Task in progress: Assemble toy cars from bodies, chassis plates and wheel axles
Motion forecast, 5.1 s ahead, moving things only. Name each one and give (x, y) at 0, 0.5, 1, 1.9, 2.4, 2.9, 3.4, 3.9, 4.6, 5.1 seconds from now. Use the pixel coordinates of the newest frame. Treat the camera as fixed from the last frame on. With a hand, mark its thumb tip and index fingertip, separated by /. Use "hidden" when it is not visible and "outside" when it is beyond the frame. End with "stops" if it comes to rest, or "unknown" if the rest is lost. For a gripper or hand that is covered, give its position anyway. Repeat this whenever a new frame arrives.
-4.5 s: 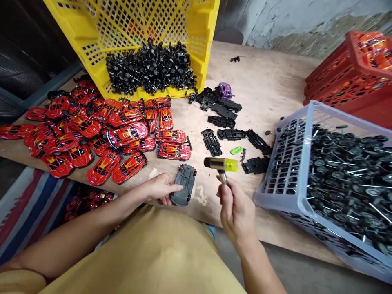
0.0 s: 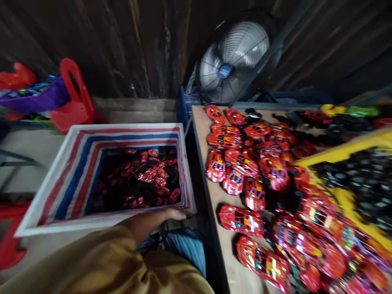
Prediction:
bunch of red toy cars: (263, 241) (237, 215) (201, 184) hidden hidden hidden hidden hidden hidden hidden
bunch of red toy cars: (233, 155) (233, 155) (233, 155) (226, 147) (207, 155) hidden hidden hidden hidden hidden
bunch of red toy cars: (331, 241) (331, 241) (331, 241) (331, 241) (331, 241) (312, 218) (300, 218) (287, 220) (232, 203) (163, 187)

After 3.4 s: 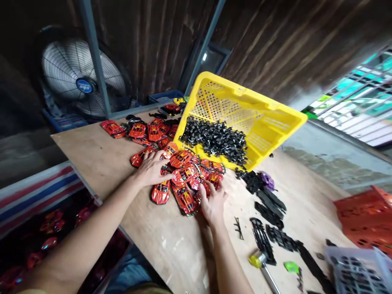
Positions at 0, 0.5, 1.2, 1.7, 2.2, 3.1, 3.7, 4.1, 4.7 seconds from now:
bunch of red toy cars: (185, 181) (178, 191) (138, 215) (38, 285) hidden hidden hidden hidden hidden
bunch of red toy cars: hidden hidden (151, 168) (151, 168) (151, 168) (165, 164) (159, 166) (148, 182) hidden
left hand: (175, 176)/(172, 162) (159, 169)/(149, 150) (140, 193)/(137, 175) (41, 255)/(50, 234) (62, 177)/(55, 162) (150, 183)/(154, 157) (151, 184)/(150, 147) (140, 209)/(140, 169) (106, 150)/(100, 131)
right hand: (201, 184)/(204, 180) (208, 181)/(212, 172) (170, 194)/(172, 179) (41, 280)/(50, 244) (200, 162)/(204, 156) (187, 160)/(192, 154) (175, 148)/(166, 143) unknown

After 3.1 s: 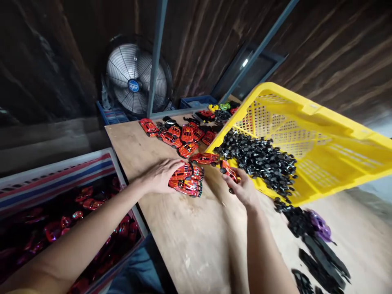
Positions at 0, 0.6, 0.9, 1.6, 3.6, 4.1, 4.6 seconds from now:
bunch of red toy cars: (195, 175) (189, 176) (178, 191) hidden hidden hidden hidden
bunch of red toy cars: (178, 135) (178, 135) (178, 135) (172, 138) (83, 228) hidden hidden
red toy car: hidden hidden hidden hidden (150, 138) (183, 125) (190, 126)
left hand: (178, 191)/(186, 165) (179, 193)/(183, 154) (166, 218)/(172, 176) (144, 149)/(141, 130) (65, 282)/(70, 238) unknown
right hand: (220, 176)/(224, 170) (209, 161)/(197, 152) unknown

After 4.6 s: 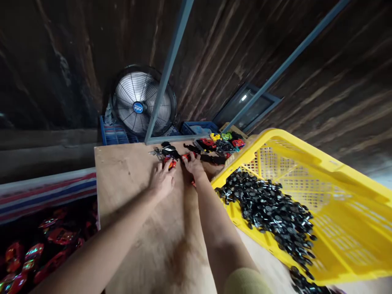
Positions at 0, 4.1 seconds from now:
left hand: (173, 179)/(177, 170) outside

